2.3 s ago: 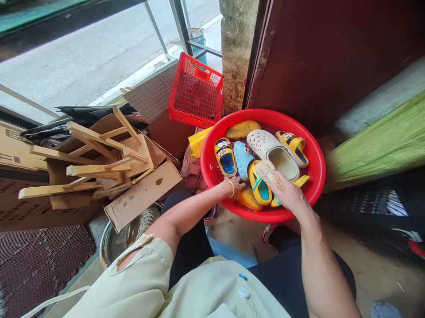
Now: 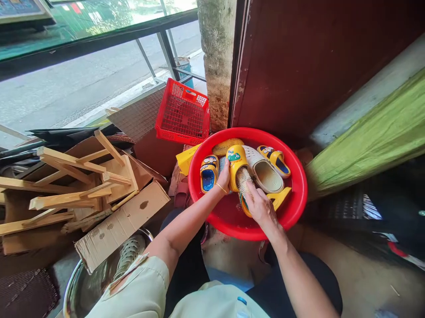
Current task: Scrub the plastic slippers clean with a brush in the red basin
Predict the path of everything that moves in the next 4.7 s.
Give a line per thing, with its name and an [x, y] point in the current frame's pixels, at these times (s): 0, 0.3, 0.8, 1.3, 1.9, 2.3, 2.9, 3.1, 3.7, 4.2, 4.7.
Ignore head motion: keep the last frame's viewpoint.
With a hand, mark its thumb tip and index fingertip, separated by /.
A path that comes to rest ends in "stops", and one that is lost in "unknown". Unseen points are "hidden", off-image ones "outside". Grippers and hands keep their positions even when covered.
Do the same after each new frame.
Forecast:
scrub brush with blue handle: [244, 181] [254, 182] [243, 182] [279, 179] [253, 192] [260, 190] [272, 186] [269, 189] [271, 181] [274, 175] [271, 180]
yellow slipper with green cartoon: [237, 165] [235, 164] [232, 163] [228, 158] [226, 167] stops
white clog: [263, 170] [263, 170] [263, 170] [263, 170] [253, 168] [247, 171] [248, 175] [248, 174] [247, 172] [250, 177] [248, 170]
right hand: [249, 193]/[247, 181] [250, 181]/[252, 171] [245, 194]/[241, 182] [280, 191]/[283, 180] [256, 205]/[250, 196] unknown

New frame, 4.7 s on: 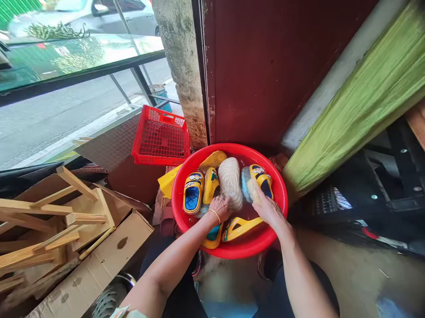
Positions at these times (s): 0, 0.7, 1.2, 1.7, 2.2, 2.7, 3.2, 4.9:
scrub brush with blue handle: [253, 189] [260, 189] [260, 192] [257, 193] [255, 194] [222, 205] [213, 202] [230, 189]
yellow slipper with teal insole: [212, 235] [212, 235] [212, 235] [220, 223] [212, 221] [222, 189] [221, 193] [216, 204]
left hand: [232, 213]/[229, 201] [212, 198]/[208, 183] [225, 209]/[225, 198] [226, 241]/[224, 221] [218, 210]/[215, 205] [211, 191]/[216, 191] [204, 194]/[212, 199] [219, 190]/[222, 188]
right hand: [255, 204]/[257, 188] [268, 190]/[259, 191] [268, 193]/[263, 195] unknown

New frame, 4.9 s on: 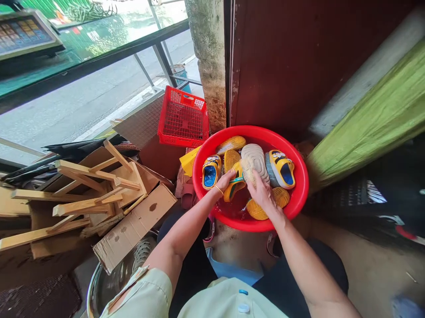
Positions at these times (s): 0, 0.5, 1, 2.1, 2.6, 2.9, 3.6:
scrub brush with blue handle: [248, 170] [259, 170] [265, 166] [260, 170] [289, 166] [279, 170] [277, 168]
yellow slipper with teal insole: [235, 181] [242, 182] [237, 174] [226, 161] [240, 156] stops
yellow slipper with teal insole: [266, 204] [266, 204] [266, 204] [266, 204] [274, 204] [264, 198] [256, 173]
left hand: [237, 171]/[240, 170] [238, 169]/[243, 170] [228, 162]/[239, 166] [223, 158]/[220, 155] [267, 217]/[260, 202] [259, 188]/[254, 185] [252, 173]/[249, 162]
right hand: [250, 183]/[252, 171] [262, 181]/[265, 169] [267, 181]/[267, 169] [267, 185]/[267, 175] [288, 177]/[294, 167] [277, 182]/[283, 169] [271, 175]/[280, 166]

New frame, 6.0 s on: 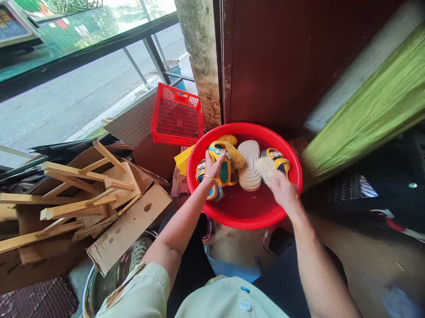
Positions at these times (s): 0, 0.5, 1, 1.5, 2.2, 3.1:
scrub brush with blue handle: [266, 169] [285, 166] [286, 172] [294, 174] [292, 173] [291, 176]
right hand: [272, 180]/[273, 173] [283, 177]/[286, 169] [285, 182]/[287, 174] [293, 184]/[296, 175] [289, 185]/[293, 175] [287, 187]/[291, 177]

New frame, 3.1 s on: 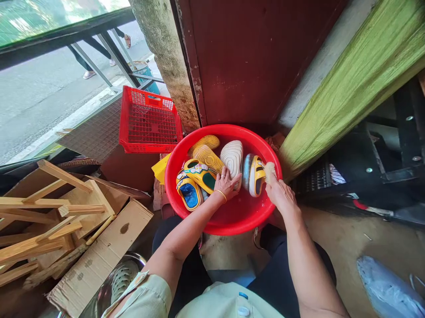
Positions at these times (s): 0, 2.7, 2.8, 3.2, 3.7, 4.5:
scrub brush with blue handle: [270, 172] [259, 168] [255, 170] [256, 176] [255, 175] [253, 166]
yellow and navy slipper: [257, 176] hidden [252, 193] [255, 186] [258, 184] [245, 197]
right hand: [267, 184]/[271, 173] [260, 180]/[263, 167] [257, 182]/[257, 171] [262, 188]/[260, 176] [260, 190]/[257, 176] [260, 181]/[258, 168]

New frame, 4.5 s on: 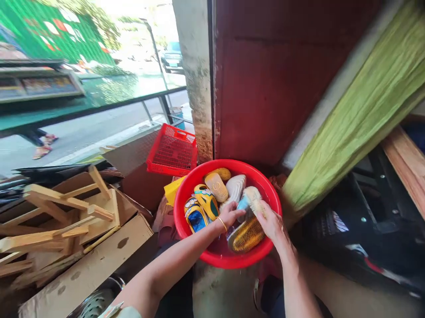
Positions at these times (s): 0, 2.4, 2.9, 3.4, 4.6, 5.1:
scrub brush with blue handle: [253, 198] hidden [266, 193] [268, 187] [237, 201] [234, 204]
light blue slipper: hidden [204, 220] [204, 220] [204, 220] [217, 213] [213, 216]

